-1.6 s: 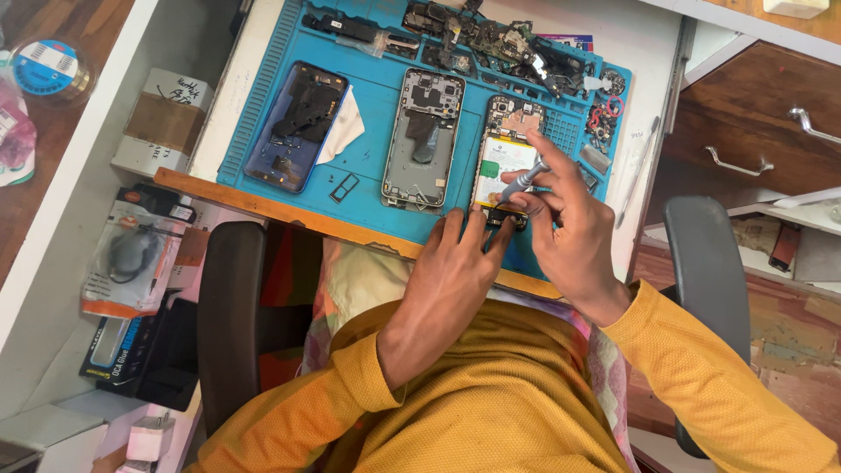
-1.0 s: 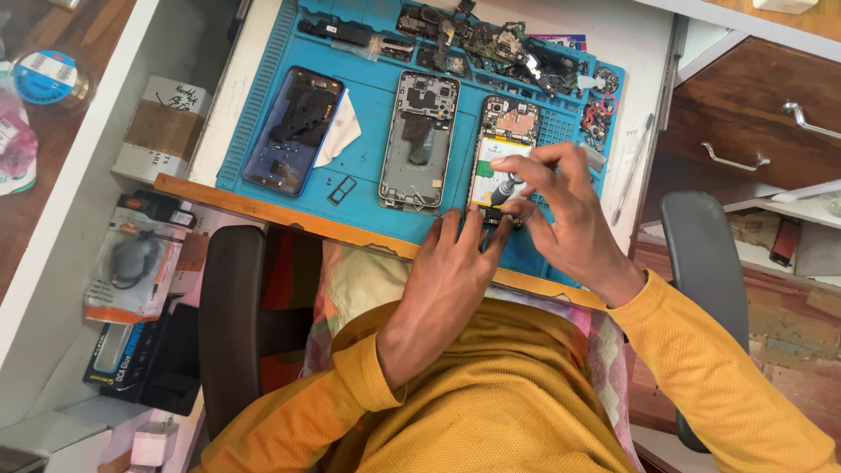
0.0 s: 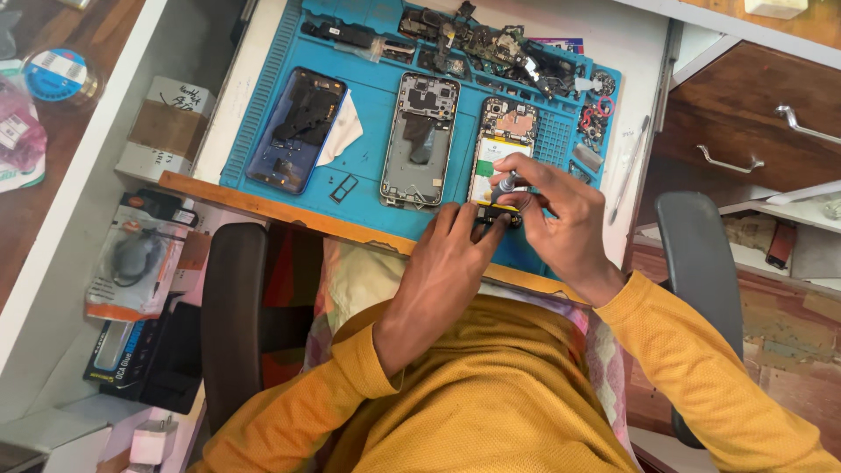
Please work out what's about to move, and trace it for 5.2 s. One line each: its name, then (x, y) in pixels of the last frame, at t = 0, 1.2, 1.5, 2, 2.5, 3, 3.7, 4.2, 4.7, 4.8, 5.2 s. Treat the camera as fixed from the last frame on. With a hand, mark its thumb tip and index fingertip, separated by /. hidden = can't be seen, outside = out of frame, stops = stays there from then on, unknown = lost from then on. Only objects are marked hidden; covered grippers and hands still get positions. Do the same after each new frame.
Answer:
silver precision screwdriver: (503, 185) (503, 188) (508, 187) (513, 181) (528, 174) (528, 175) (573, 155) (567, 157) stops
phone inner frame with black film flap: (422, 141) (422, 141) (422, 141) (422, 141) (422, 141) (422, 141) (422, 141) (423, 140) (410, 122) (405, 121) (403, 122)
left hand: (476, 249)/(500, 213) (479, 225)/(478, 219) (481, 225)/(478, 220) (480, 225)/(478, 219) (487, 226)/(475, 214) (486, 220)/(484, 211) (434, 171)/(425, 144) (410, 126)/(404, 121) (387, 113)/(382, 113) (378, 108)/(376, 112) (377, 112)/(376, 116)
right hand: (514, 185)/(501, 158) (522, 185)/(498, 157) (547, 185)/(505, 148) (516, 190)/(518, 139) (536, 171)/(545, 125) (536, 172)/(542, 130) (585, 150)/(594, 110) (577, 152)/(585, 114) (579, 149)/(586, 109) (579, 149)/(587, 109) (573, 154)/(582, 112)

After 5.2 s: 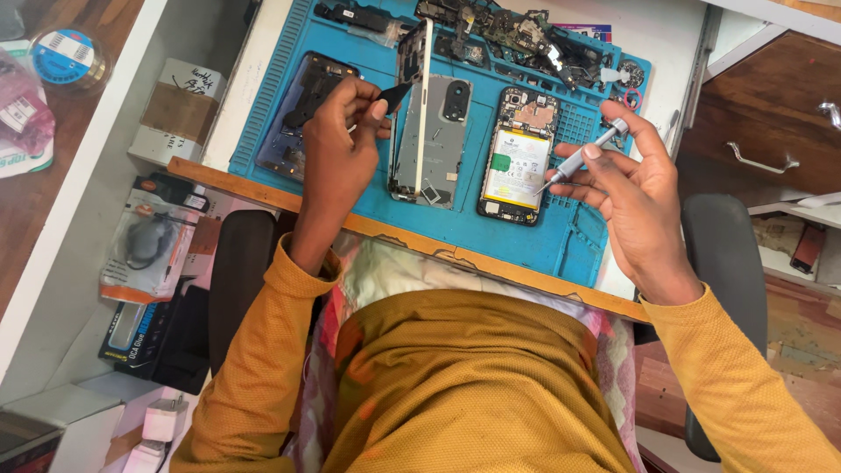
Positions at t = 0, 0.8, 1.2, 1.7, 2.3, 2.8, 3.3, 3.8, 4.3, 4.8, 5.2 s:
silver precision screwdriver: (581, 156) (560, 168) (613, 162) (723, 73) (693, 44) (683, 96) (671, 71) (658, 76) (668, 87) (658, 78) (649, 78)
phone inner frame with black film flap: (411, 110) (413, 114) (437, 132) (440, 144) stops
left hand: (383, 99)/(382, 103) (388, 103)/(381, 108) (416, 124)/(409, 117) (432, 148)/(425, 130) (439, 153)/(429, 131) (438, 146)/(430, 131) (429, 148)/(425, 136) (431, 150)/(426, 139) stops
right hand: (593, 150)/(605, 104) (566, 161)/(578, 115) (625, 134)/(649, 93) (665, 92)/(669, 77) (629, 79)/(634, 73) (625, 130)/(632, 105) (620, 105)/(627, 97) (621, 107)/(627, 102) (634, 98)/(644, 99) (616, 104)/(623, 99) (617, 103)/(622, 99)

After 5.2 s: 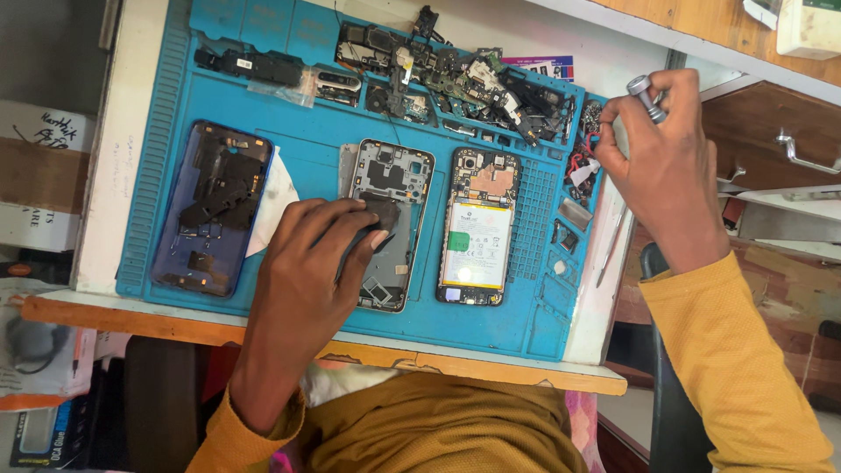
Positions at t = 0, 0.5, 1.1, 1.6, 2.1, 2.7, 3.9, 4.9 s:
silver precision screwdriver: (650, 105) (664, 121) (630, 152) (536, 221) (561, 232) (549, 229) (661, 188) (661, 101)
left hand: (376, 238)/(368, 217) (379, 239)/(372, 219) (379, 244)/(372, 223) (407, 277)/(403, 253) (463, 318)/(459, 277) (463, 314)/(463, 258) (479, 317)/(476, 308) (479, 315)/(473, 305)
right hand: (607, 130)/(614, 127) (631, 126)/(635, 125) (587, 170)/(597, 162) (500, 262)/(500, 244) (542, 240)/(585, 162) (533, 236)/(578, 179) (610, 175)/(612, 164) (625, 129)/(634, 126)

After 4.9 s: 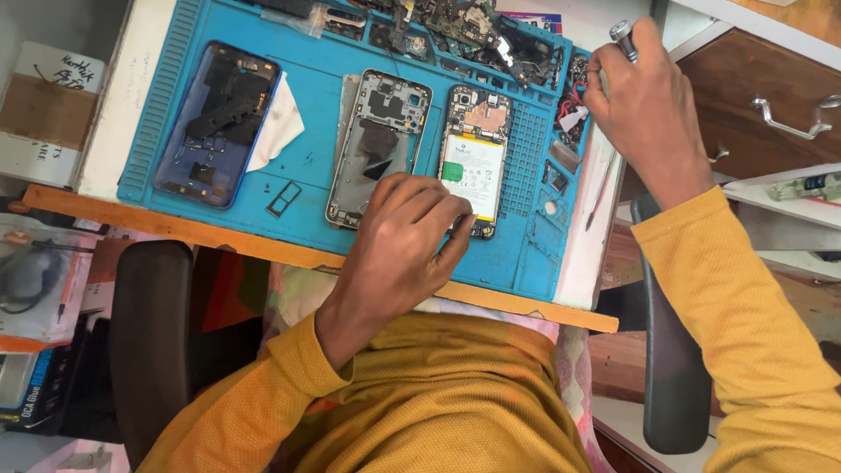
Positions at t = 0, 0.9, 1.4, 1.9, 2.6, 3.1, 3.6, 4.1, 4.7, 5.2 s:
silver precision screwdriver: (628, 49) (606, 72) (517, 128) (530, 117) (524, 120) (532, 172) (524, 180) (524, 184) (523, 184) (511, 198)
left hand: (468, 225)/(462, 214) (456, 214)/(452, 202) (454, 212)/(451, 199) (456, 218)/(457, 201) (458, 221)/(458, 202) (454, 232)/(454, 219) (452, 250)/(449, 247) (453, 252)/(455, 244) (453, 240)/(454, 234) (471, 242)/(467, 225)
right hand: (598, 79)/(606, 75) (561, 101)/(579, 99) (491, 175)/(494, 154) (511, 125)/(537, 59) (502, 126)/(534, 68) (519, 178)/(546, 115) (506, 185)/(543, 125) (506, 189)/(545, 132) (519, 179)/(538, 135) (514, 190)/(519, 149)

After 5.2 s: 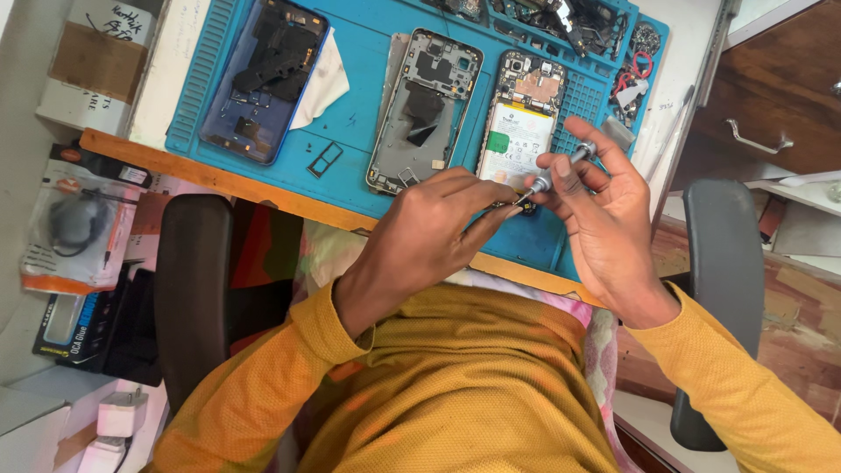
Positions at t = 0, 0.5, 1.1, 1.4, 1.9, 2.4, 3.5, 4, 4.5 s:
silver precision screwdriver: (555, 175) (569, 168) (579, 170) (580, 170) (584, 166) (591, 163) (539, 186) (530, 188) (538, 182)
left hand: (513, 215)/(509, 198) (509, 215)/(504, 203) (507, 218)/(506, 205) (507, 218)/(507, 205) (509, 217)/(504, 204) (497, 218)/(496, 210) (495, 232)/(493, 221) (492, 233)/(494, 222) (484, 226)/(488, 217)
right hand: (561, 166)/(567, 124) (564, 166)/(598, 106) (563, 173)/(623, 114) (565, 173)/(622, 113) (568, 169)/(625, 108) (566, 167)/(635, 106) (558, 190)/(534, 157) (563, 191)/(523, 176) (552, 188)/(525, 160)

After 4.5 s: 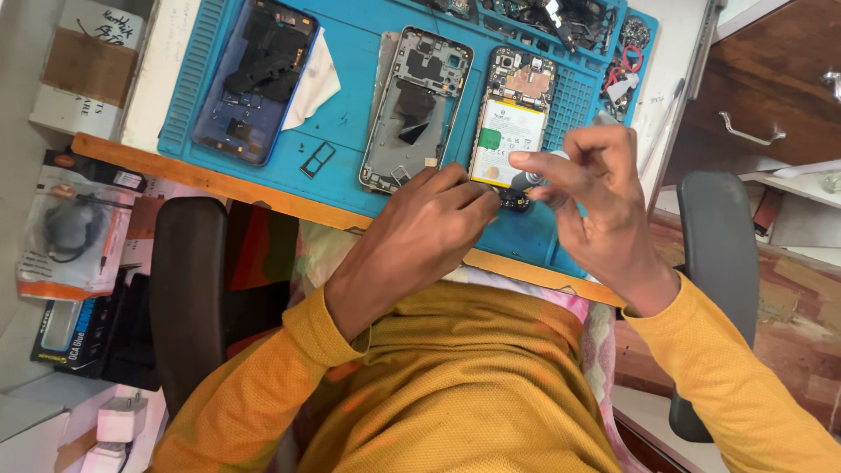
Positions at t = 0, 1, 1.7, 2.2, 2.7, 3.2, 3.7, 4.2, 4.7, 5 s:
silver precision screwdriver: (531, 177) (465, 145) (653, 12) outside (634, 69) (565, 177) (563, 178) (561, 177) (599, 145) (572, 148)
left hand: (479, 223)/(483, 213) (482, 216)/(481, 214) (486, 221)/(478, 216) (485, 223)/(484, 211) (493, 219)/(484, 205) (494, 223)/(488, 205) (494, 222)/(488, 204) (493, 222)/(487, 207) (487, 228)/(498, 181) (469, 223)/(493, 204)
right hand: (546, 183)/(517, 156) (503, 164)/(497, 145) (658, 26)/(651, 35) outside (638, 82)/(711, 11) (547, 187)/(602, 118) (544, 193)/(596, 125) (544, 189)/(598, 121) (583, 155)/(641, 98) (556, 157)/(606, 92)

